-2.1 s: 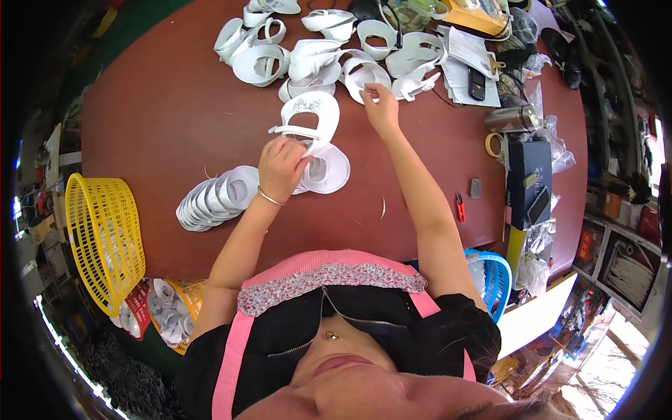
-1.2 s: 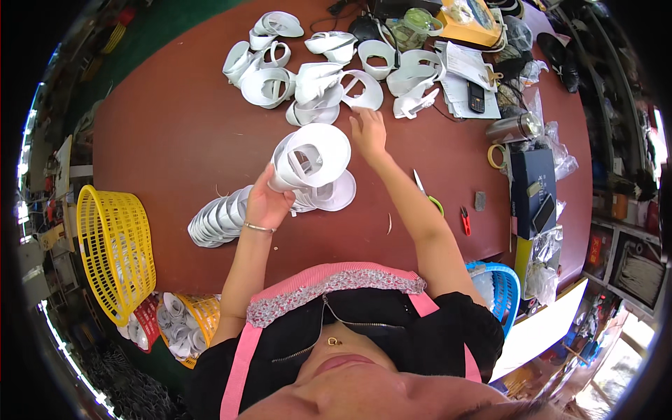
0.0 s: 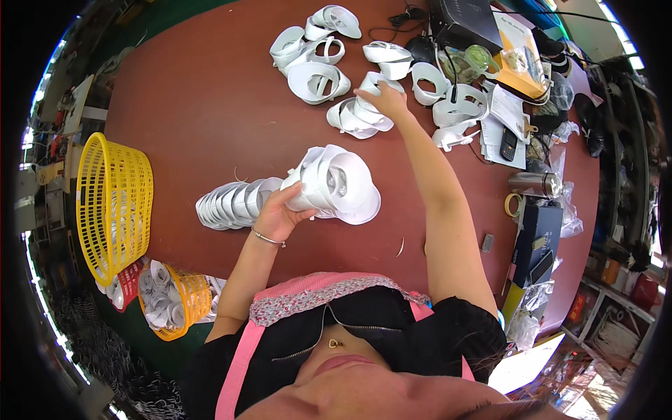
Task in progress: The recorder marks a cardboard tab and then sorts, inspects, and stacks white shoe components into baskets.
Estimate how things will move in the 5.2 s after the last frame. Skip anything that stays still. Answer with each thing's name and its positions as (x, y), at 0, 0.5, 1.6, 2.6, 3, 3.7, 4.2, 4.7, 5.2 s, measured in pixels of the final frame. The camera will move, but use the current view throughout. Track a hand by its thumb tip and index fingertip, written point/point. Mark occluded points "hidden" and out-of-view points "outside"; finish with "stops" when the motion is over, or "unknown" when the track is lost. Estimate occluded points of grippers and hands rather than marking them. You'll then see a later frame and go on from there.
stack of white shoe uppers: (328, 181) (344, 173) (369, 210) (369, 196) (352, 193) (360, 195) (363, 196) (366, 193) (359, 193)
white shoe upper: (379, 90) (421, 156) (391, 271) hidden hidden hidden hidden hidden hidden
blue plastic basket: (479, 329) (479, 329) (479, 329) (479, 329) (479, 329) (479, 329) (479, 329) (479, 329) (441, 357)
left hand: (294, 183)/(309, 176) (343, 208)/(340, 184) (353, 258)/(365, 243) (328, 175)/(320, 167) (296, 183)/(302, 175) (316, 190)/(330, 181) (340, 192)/(369, 186) (363, 208)/(387, 198) (333, 269)/(351, 262)
right hand: (359, 98)/(380, 82) (408, 162)/(404, 154) (411, 236)/(388, 217) (356, 210)/(375, 203) (351, 209)/(365, 200) (381, 213)/(386, 207) (395, 247)/(399, 245) (390, 260)/(390, 258) (409, 326)/(416, 327)

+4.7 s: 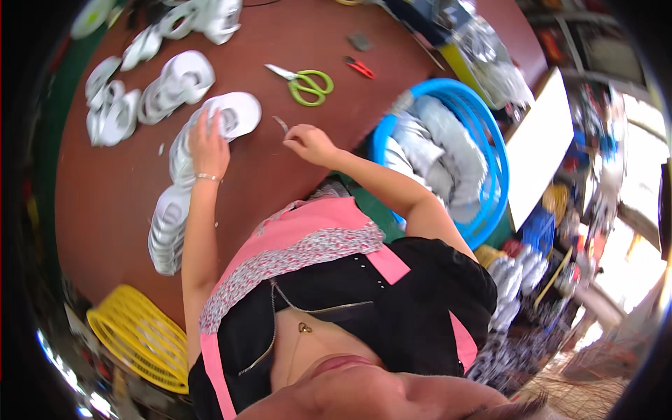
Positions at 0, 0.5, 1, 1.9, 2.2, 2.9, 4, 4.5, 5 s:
blue plastic basket: (441, 164) (448, 181) (436, 166) (443, 173) stops
stack of white shoe uppers: hidden (433, 216) (433, 216) (439, 219) (435, 214) (484, 216) (231, 247) (219, 250) (216, 239)
left hand: (221, 137)/(220, 111) (263, 198)/(265, 180) (293, 193)/(299, 177) (388, 190)/(394, 167) (392, 196)/(403, 179) (423, 219)/(418, 207) (231, 255)/(218, 242) (231, 259)/(219, 249) (217, 252)/(210, 242)
right hand: (289, 143)/(290, 142) (374, 176)/(382, 171) (433, 204)/(439, 210) (432, 200)/(424, 201) (429, 191)/(420, 192) (444, 198)/(436, 179) (245, 238)/(240, 216) (235, 243)/(231, 225) (233, 228)/(242, 212)

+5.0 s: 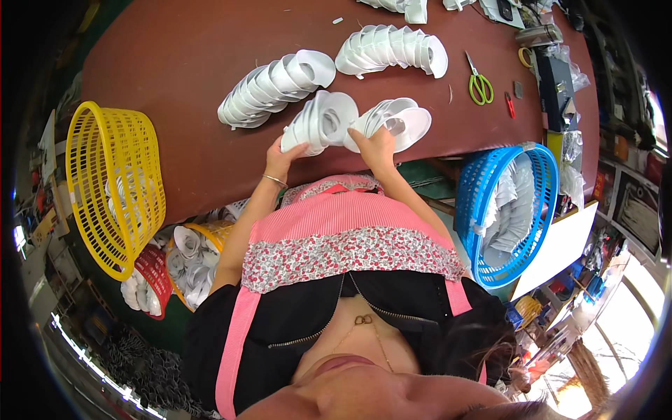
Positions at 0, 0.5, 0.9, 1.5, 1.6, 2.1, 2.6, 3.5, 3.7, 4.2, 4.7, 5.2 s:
stack of white shoe uppers: (352, 124) (350, 118) (335, 125) (373, 123) (368, 124) (357, 128) (359, 134) (368, 134) stops
short stack of white shoe uppers: hidden hidden hidden (289, 145) (288, 146) (272, 145) stops
left hand: (305, 145)/(298, 133) (298, 141)/(296, 130) (297, 146)/(296, 132) (262, 141)/(271, 144) (254, 134)/(259, 140) (328, 151)/(311, 137) (319, 143)/(322, 130) (341, 159)/(328, 130) (343, 161)/(338, 136) (328, 166)/(331, 138) (318, 149)/(320, 130) (333, 161)/(338, 139)
right hand: (347, 135)/(361, 129) (342, 120)/(356, 116) (327, 127)/(332, 117) (354, 128)/(360, 113) (349, 127)/(355, 115) (347, 131)/(351, 120) (368, 138)/(366, 125) (354, 146)/(355, 132) (361, 148)/(361, 135) (386, 154)/(387, 133) (390, 166)/(390, 138) (372, 170)/(364, 153)

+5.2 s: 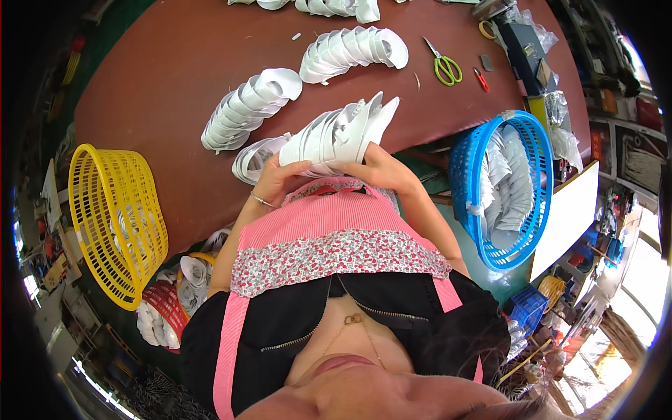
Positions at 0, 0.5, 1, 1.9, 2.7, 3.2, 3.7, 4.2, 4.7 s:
stack of white shoe uppers: (336, 136) (341, 135) (321, 136) (299, 157) (275, 150) (265, 152) stops
left hand: (306, 163)/(309, 143) (318, 171)/(316, 141) (299, 155)/(302, 140) (273, 161)/(261, 159) (230, 169)/(253, 169) (219, 171)/(235, 171) (228, 173)/(223, 167) (232, 173)/(239, 156) (243, 167)/(239, 151)
right hand: (342, 165)/(332, 150) (340, 132)/(337, 132) (376, 94)/(364, 114) (296, 166)/(303, 157) (267, 162)/(274, 152) (250, 146)/(274, 152) (262, 152)/(281, 156) (272, 151)/(282, 154) (313, 150)/(315, 154)

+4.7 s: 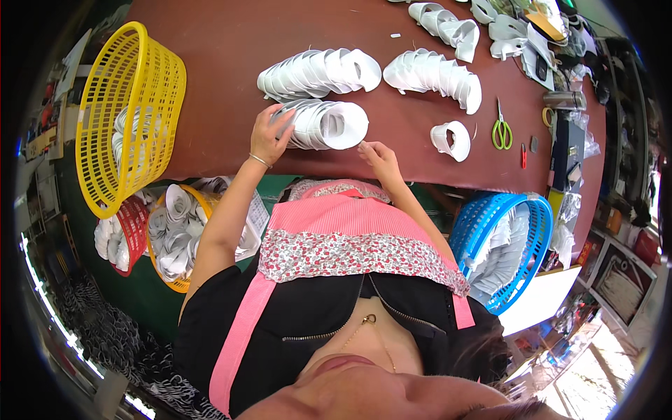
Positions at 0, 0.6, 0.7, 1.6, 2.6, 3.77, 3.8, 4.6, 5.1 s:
stack of white shoe uppers: hidden hidden hidden (462, 226) (520, 251) (524, 234) (524, 235) (535, 242) (538, 238)
left hand: (290, 126)/(295, 110) (327, 132)/(328, 119) (336, 126)/(337, 119) (404, 162)/(406, 159) (512, 242)/(514, 232) (515, 236)/(521, 220) (515, 237)/(520, 221) (522, 243)/(528, 232) (522, 239)/(528, 219)
right hand: (363, 145)/(360, 148) (373, 152)/(371, 153) (390, 150)/(389, 150) (480, 236)/(470, 232) (522, 255)/(523, 253) (470, 264)/(477, 270) (467, 263)/(474, 268) (534, 253)/(530, 238) (529, 260)/(531, 246)

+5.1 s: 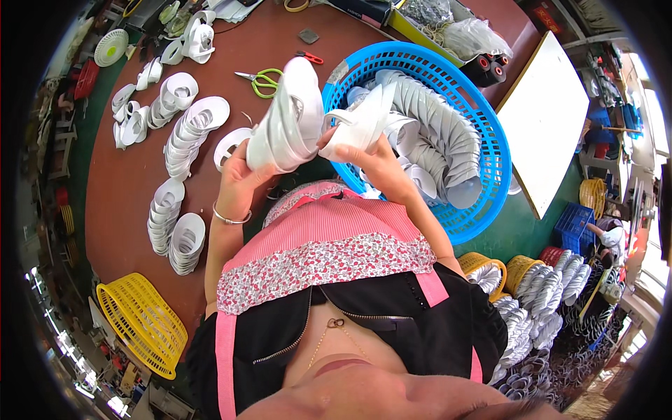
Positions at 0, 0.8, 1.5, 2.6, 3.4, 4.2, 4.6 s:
stack of white shoe uppers: (315, 121) (305, 120) (314, 129) (299, 145) (273, 125) (230, 165) (222, 162)
left hand: (274, 166)/(271, 136) (235, 167)/(227, 131) (284, 172)/(275, 137) (263, 169)/(267, 145) (227, 149)/(224, 156) (201, 189)/(211, 187) (198, 185)/(191, 170)
right hand: (335, 152)/(329, 133) (355, 135)/(353, 111) (328, 139)/(324, 123) (307, 134)/(307, 146) (248, 154)/(257, 127) (208, 176)/(221, 169) (236, 160)/(241, 151)

